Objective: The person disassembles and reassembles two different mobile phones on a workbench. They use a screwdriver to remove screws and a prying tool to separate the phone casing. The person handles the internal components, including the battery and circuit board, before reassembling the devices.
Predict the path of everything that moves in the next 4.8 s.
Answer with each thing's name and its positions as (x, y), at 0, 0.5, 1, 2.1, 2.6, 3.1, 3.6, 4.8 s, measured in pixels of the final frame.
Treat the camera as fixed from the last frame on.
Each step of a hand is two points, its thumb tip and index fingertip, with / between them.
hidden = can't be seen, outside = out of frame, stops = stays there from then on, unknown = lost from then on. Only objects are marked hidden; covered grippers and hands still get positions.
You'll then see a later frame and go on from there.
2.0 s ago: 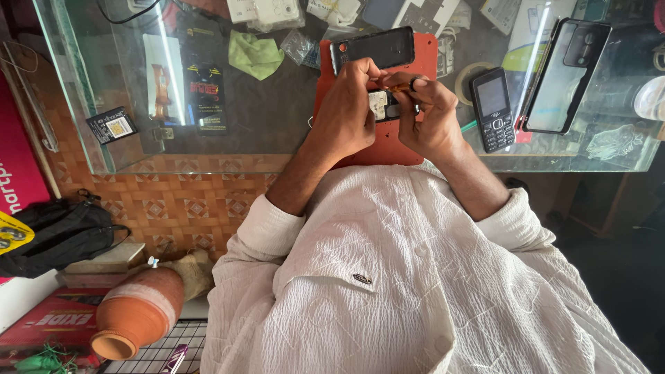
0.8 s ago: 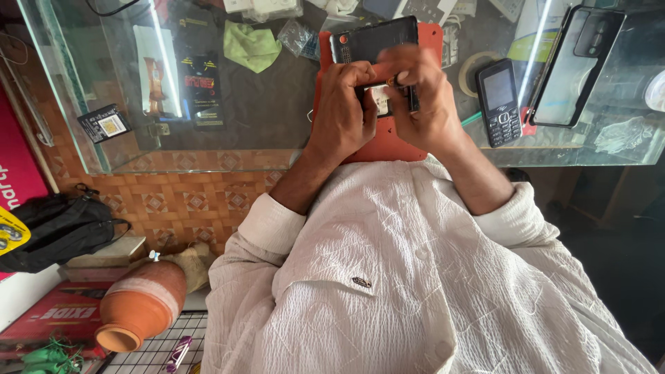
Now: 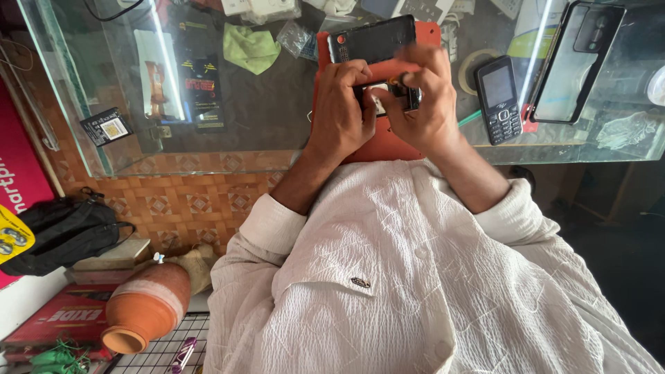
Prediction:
orange screwdriver: (398, 80) (403, 78) (512, 60) (437, 115) (403, 105) (408, 113) (390, 106) (399, 95)
black keypad phone: (382, 99) (385, 99) (385, 99) (385, 99) (387, 90) (384, 93) (376, 92) (376, 81)
left hand: (365, 92)/(361, 69) (374, 48)/(378, 37) (398, 35)/(394, 38) (397, 109)/(372, 83) (372, 116)/(376, 72) (383, 116)/(378, 90) (385, 111)/(370, 84) (389, 104)/(370, 72)
right hand: (385, 87)/(415, 81) (394, 79)/(417, 75) (487, 59)/(557, 54) (421, 117)/(470, 117) (406, 111)/(425, 102) (392, 113)/(421, 106) (387, 109)/(406, 105) (394, 98)/(414, 95)

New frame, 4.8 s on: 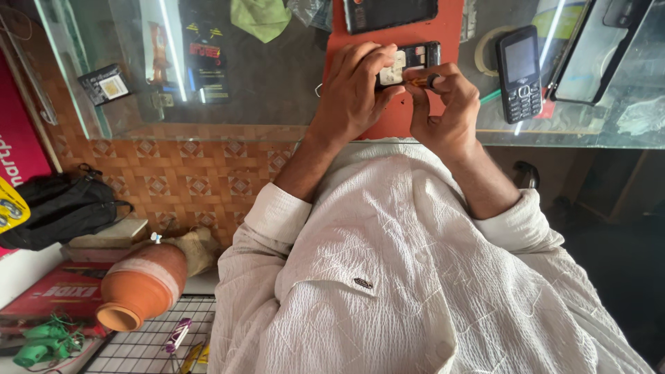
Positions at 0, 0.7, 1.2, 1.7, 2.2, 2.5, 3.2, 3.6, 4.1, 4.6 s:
orange screwdriver: (420, 81) (529, 42) stops
black keypad phone: (401, 64) (403, 86) (403, 86) (405, 88) (398, 93) (400, 88) (413, 94) (404, 97) (330, 79) (318, 66)
black phone back cover: (391, 11) (391, 11) (391, 11) (391, 11) (391, 11) (391, 11) (391, 11) (391, 11) (405, 45) (408, 45)
phone battery: (105, 85) (130, 63) (273, 106) (444, 110) (451, 85) (431, 96) (415, 89) (404, 88) (330, 73) (318, 60)
left hand: (407, 90)/(390, 53) (156, 49)/(100, 44) (275, 94)/(271, 81) (390, 103)/(374, 68) (391, 116)/(383, 77) (396, 113)/(389, 62) (402, 119)/(397, 55) (385, 107)/(391, 67) (269, 81)/(315, 51) (263, 71)/(304, 37)
right hand: (412, 83)/(436, 81) (517, 82)/(517, 75) (448, 99)/(447, 85) (436, 107)/(453, 99) (452, 96)/(466, 79) (433, 113)/(439, 115) (406, 130)/(412, 113) (443, 70)/(454, 58) (445, 49)/(433, 33) (442, 45)/(438, 30)

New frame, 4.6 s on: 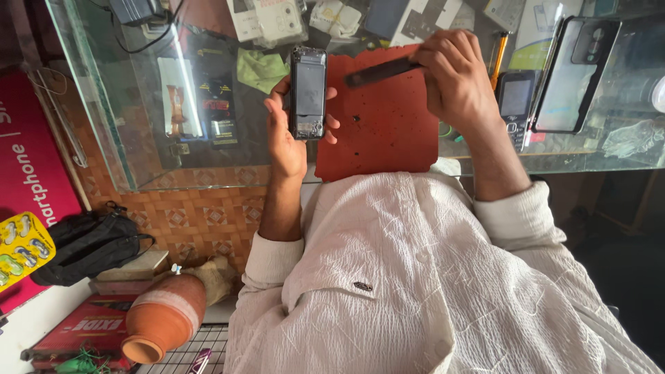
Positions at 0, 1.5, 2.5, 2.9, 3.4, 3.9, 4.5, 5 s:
black keypad phone: (308, 93) (382, 122) (395, 109) (391, 110) (384, 121) (391, 108) (432, 49) (420, 47)
left hand: (265, 102)/(300, 72) (361, 102)/(367, 77) (375, 77)/(386, 52) (372, 85)/(366, 84) (367, 79)/(368, 83) (361, 81)/(371, 67) (364, 79)/(369, 62) (363, 75)/(370, 63)
right hand: (422, 69)/(416, 57) (411, 146)/(406, 129) (411, 127)/(393, 121) (409, 127)/(393, 121) (402, 133)/(386, 130) (410, 123)/(391, 116) (444, 68)/(426, 60) (434, 60)/(420, 57)

